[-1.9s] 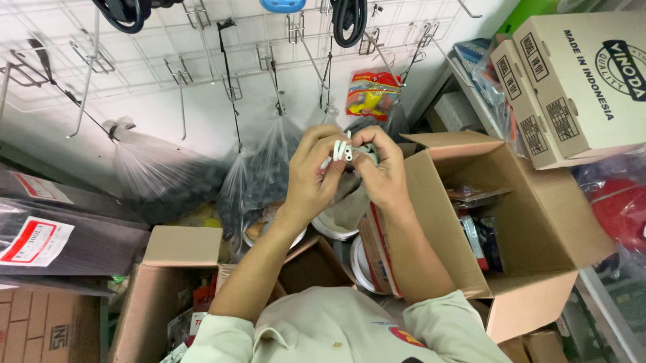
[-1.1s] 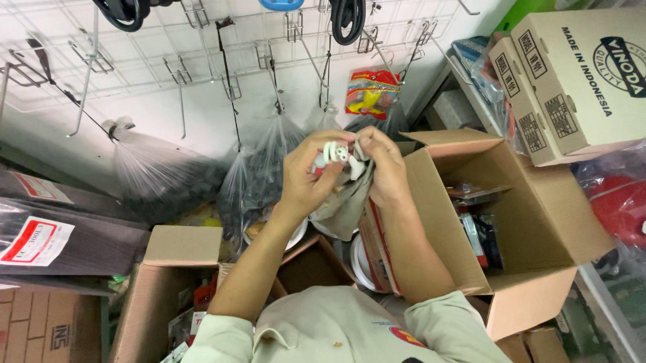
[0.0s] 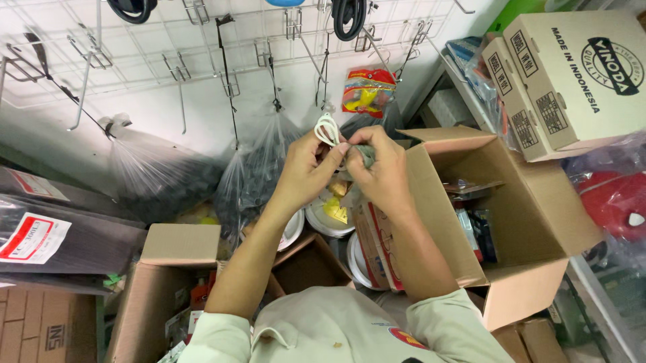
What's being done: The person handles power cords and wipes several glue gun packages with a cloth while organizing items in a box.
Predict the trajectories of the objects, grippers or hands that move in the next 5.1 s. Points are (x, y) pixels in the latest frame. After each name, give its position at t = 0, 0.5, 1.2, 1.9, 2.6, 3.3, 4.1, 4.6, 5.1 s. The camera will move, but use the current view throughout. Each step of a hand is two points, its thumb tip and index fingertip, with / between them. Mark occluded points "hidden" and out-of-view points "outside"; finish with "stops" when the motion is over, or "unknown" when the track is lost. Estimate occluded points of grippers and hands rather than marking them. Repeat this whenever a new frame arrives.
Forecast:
bundled white power cord: (327, 132) (326, 136) (313, 138) (315, 147) (307, 151) (345, 132) (100, 138) outside outside
grey-green cleaning cloth: (361, 161) (369, 173) (369, 159) (372, 169) (367, 168) (365, 150) (209, 207) (85, 167) outside
left hand: (343, 149)/(342, 145) (335, 137)/(336, 136) (337, 139)/(336, 147) (342, 153)/(343, 151) (340, 148)/(340, 147) (350, 165)/(339, 143) (121, 170)/(131, 139) outside outside
right hand: (355, 149)/(358, 140) (359, 154)/(361, 144) (355, 156)/(361, 149) (367, 146)/(372, 142) (363, 149)/(366, 147) (351, 137)/(352, 128) (182, 197)/(162, 164) (41, 130)/(27, 86) outside

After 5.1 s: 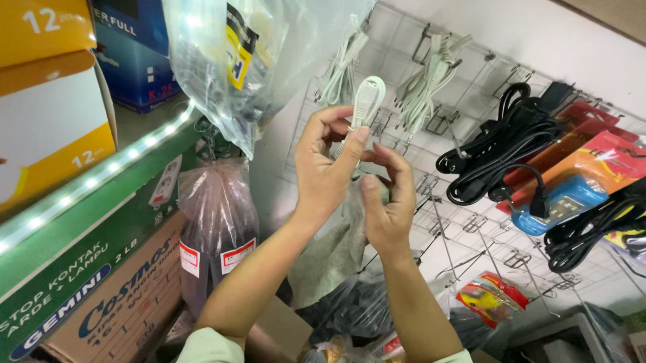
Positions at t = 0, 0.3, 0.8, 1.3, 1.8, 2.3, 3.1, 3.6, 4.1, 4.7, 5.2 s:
bundled white power cord: (365, 111) (347, 73) (340, 67) (341, 72) hidden hidden hidden hidden hidden hidden hidden
grey-green cleaning cloth: (333, 247) (328, 207) (321, 181) (330, 177) (378, 222) (399, 298) outside outside outside outside outside
left hand: (362, 134)/(351, 110) (351, 91)/(343, 76) (342, 76)/(340, 63) (336, 79)/(333, 63) (368, 251)/(368, 209) (397, 273)/(400, 263) outside outside outside outside outside
right hand: (369, 177)/(375, 152) (344, 140)/(355, 104) (347, 106)/(351, 67) (343, 102)/(343, 66) (409, 192)/(396, 187) (381, 331)/(421, 281) outside outside outside outside outside

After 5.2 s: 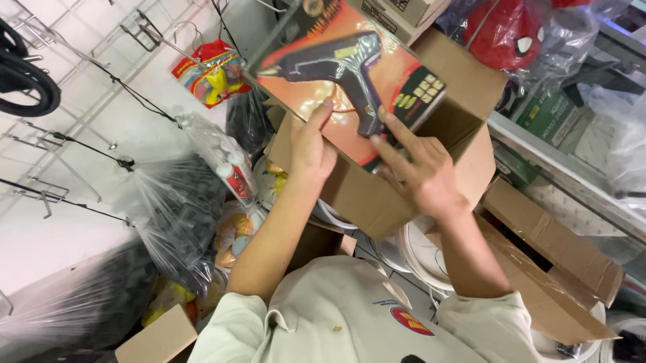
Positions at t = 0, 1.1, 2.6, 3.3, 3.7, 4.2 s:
grey-green cleaning cloth: (389, 169) (415, 51) (441, 44) (446, 41) (452, 71) (433, 93)
glue gun blister package: (345, 76) (362, 65) (393, 72) (398, 70) (396, 79) (386, 67)
left hand: (327, 103)/(317, 86) (359, 90)/(359, 81) (376, 103)/(382, 68) (376, 100)/(380, 70) (376, 99)/(375, 94) (370, 95)/(367, 93)
right hand: (388, 174)/(384, 145) (410, 61)/(433, 15) (431, 55)/(426, 35) (437, 55)/(432, 32) (459, 51)/(462, 35) (429, 72)/(426, 63)

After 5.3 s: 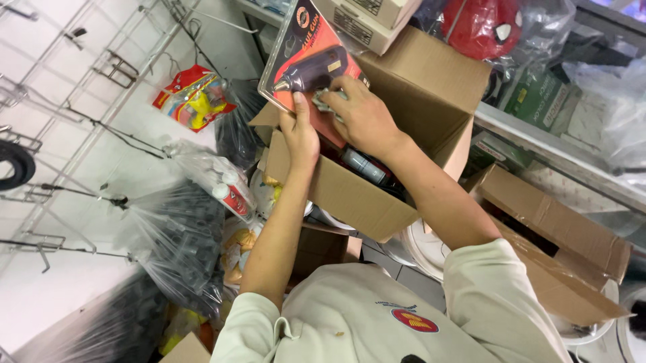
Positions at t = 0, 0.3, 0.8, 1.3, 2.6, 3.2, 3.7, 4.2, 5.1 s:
grey-green cleaning cloth: (327, 101) (345, 110) (379, 120) (389, 89) (398, 82) (416, 75) (410, 96) (411, 115) (367, 75)
glue gun blister package: (313, 73) (307, 71) (313, 76) (325, 75) (335, 76) (369, 86) (356, 80) (314, 67) (268, 52)
left hand: (298, 92)/(313, 94) (289, 96)/(299, 90) (288, 98)/(300, 92) (301, 101)/(310, 91) (306, 101)/(310, 86) (345, 106)/(347, 101) (328, 107)/(333, 103) (269, 95)/(262, 75) (215, 82)/(224, 58)
right hand: (334, 115)/(320, 96) (349, 118)/(340, 106) (367, 101)/(359, 84) (383, 72)/(376, 61) (397, 62)/(395, 47) (416, 54)/(414, 38) (407, 70)/(398, 60) (399, 86)/(396, 74) (370, 87)/(359, 74)

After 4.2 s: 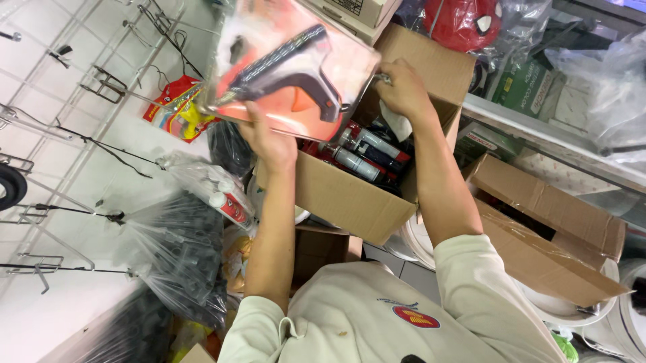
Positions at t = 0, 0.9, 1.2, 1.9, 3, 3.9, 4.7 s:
grey-green cleaning cloth: (394, 111) (342, 74) (305, 134) (379, 119) (295, 119) (375, 42) hidden
glue gun blister package: (291, 71) (244, 59) (213, 48) (325, 92) (291, 91) (296, 139) (294, 90)
left hand: (248, 102)/(240, 83) (194, 93)/(202, 68) (167, 85)/(172, 72) (266, 78)/(293, 51) (293, 135)/(263, 96) (282, 193)/(253, 154) (264, 162)/(234, 108)
right hand: (379, 83)/(375, 71) (347, 87)/(334, 75) (316, 147)/(298, 140) (370, 64)/(354, 61) (292, 133)/(281, 122) (361, 50)/(359, 37) (344, 89)/(329, 85)

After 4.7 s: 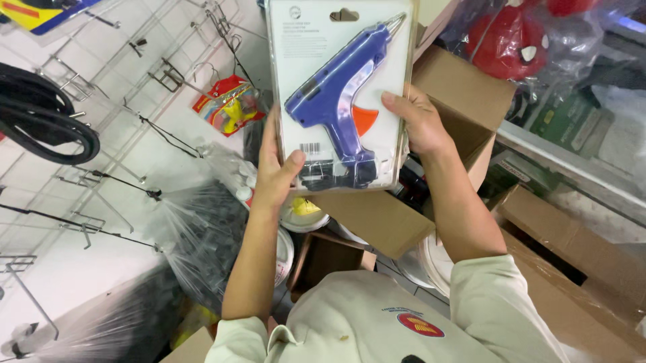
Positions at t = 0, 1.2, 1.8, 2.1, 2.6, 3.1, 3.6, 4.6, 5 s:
grey-green cleaning cloth: hidden (388, 57) (350, 148) (431, 95) (367, 160) (398, 121) (393, 134) (373, 157) (395, 173)
glue gun blister package: (341, 93) (346, 123) (361, 111) (351, 123) (330, 121) (329, 124) (328, 127) (352, 112) (347, 118)
left hand: (307, 154)/(285, 103) (343, 166)/(332, 136) (342, 169)/(339, 129) (346, 168)/(339, 141) (330, 160)/(323, 146) (327, 163)/(321, 152) (326, 169)/(319, 154) (351, 153)/(340, 125) (346, 154)/(335, 126)
right hand: (388, 97)/(373, 92) (388, 73)/(386, 60) (349, 186)/(332, 161) (433, 69)/(430, 53) (364, 129)/(362, 118) (394, 118)/(390, 105) (391, 120)/(387, 106) (353, 194)/(349, 173) (389, 162)/(384, 153)

